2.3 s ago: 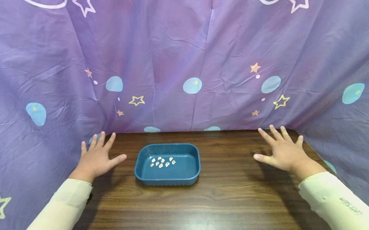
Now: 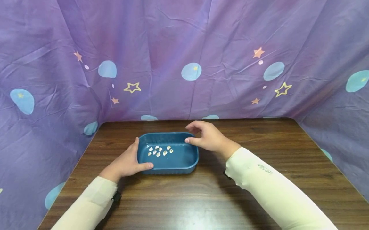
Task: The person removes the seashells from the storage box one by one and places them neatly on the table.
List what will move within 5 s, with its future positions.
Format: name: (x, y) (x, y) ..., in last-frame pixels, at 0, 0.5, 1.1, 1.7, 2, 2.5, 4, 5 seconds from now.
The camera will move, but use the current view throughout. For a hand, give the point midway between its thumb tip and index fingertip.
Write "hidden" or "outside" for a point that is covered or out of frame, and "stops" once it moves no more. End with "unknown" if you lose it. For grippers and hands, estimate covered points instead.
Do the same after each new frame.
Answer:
right hand: (191, 134) (182, 137) (176, 143) (175, 147) (176, 148) (176, 150) (177, 152) (176, 149)

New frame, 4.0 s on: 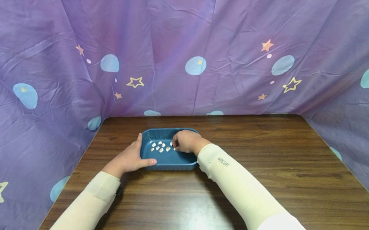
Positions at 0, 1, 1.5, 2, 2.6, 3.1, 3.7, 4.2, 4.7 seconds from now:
small white seashell: (175, 149) (172, 145) (175, 136) (187, 132) (203, 131) (211, 134) (214, 142) (214, 146) (214, 146)
right hand: (181, 149) (179, 145) (182, 137) (194, 133) (209, 132) (217, 135) (220, 142) stops

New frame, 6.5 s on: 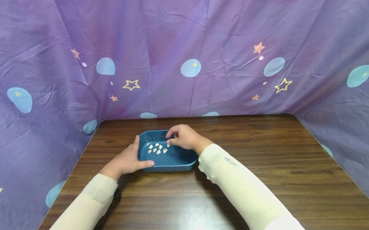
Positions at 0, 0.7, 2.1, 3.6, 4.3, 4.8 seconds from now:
right hand: (173, 140) (171, 145) (171, 151) (175, 154) stops

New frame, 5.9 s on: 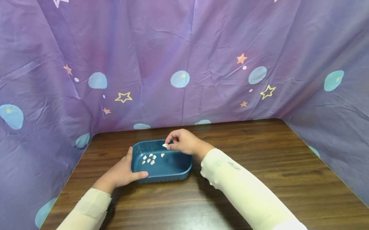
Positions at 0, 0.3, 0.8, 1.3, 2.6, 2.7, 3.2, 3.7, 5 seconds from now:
small white seashell: (165, 146) (175, 141) (194, 139) (206, 143) (210, 151) stops
right hand: (173, 145) (182, 142) (200, 140) (212, 143) (216, 151) (216, 151) (210, 147) (186, 142) (167, 152)

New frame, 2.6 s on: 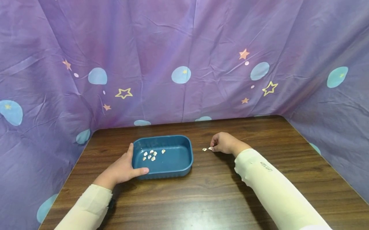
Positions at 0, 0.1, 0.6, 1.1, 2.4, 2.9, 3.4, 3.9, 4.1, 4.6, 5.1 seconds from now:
right hand: (217, 148) (217, 148) (211, 144) (187, 139) (168, 148) (168, 151) (169, 152) (171, 154) stops

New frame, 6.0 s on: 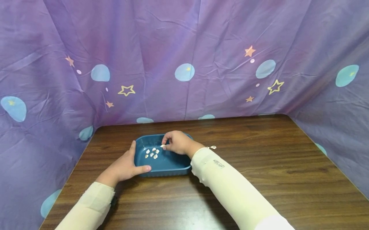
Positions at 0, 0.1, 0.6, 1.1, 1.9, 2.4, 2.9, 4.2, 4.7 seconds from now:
small white seashell: (163, 146) (162, 144) (175, 135) (194, 130) (217, 135) (220, 142) (220, 146) hidden hidden
right hand: (169, 146) (170, 144) (181, 136) (199, 131) (222, 136) (225, 142) (225, 146) (194, 137) (175, 143)

